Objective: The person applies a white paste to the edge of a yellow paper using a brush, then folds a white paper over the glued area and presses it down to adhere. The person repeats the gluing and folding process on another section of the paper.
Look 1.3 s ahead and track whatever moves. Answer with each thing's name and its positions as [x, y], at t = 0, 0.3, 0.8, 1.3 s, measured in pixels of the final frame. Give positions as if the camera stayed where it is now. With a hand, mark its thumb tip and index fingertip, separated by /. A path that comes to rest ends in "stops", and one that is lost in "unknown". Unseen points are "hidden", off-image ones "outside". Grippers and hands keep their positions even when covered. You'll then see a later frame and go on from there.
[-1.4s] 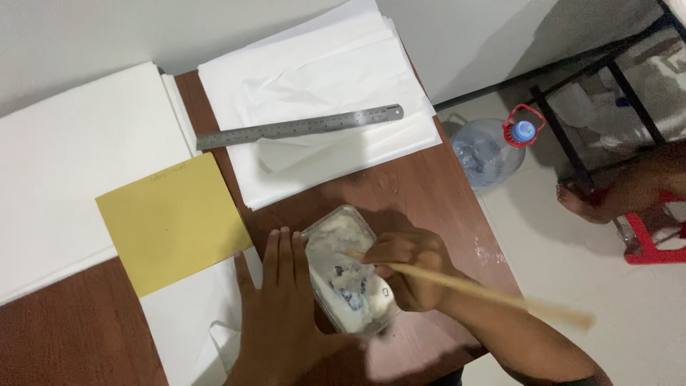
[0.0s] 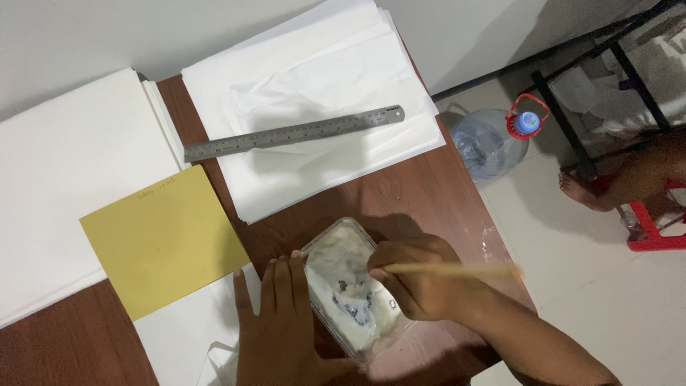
wooden-handled glue brush: [446, 270] [447, 208] [458, 244] [446, 246]
right hand: [376, 269]/[376, 276] [390, 251]/[387, 262] [382, 253]/[375, 248] [378, 265]/[380, 271]

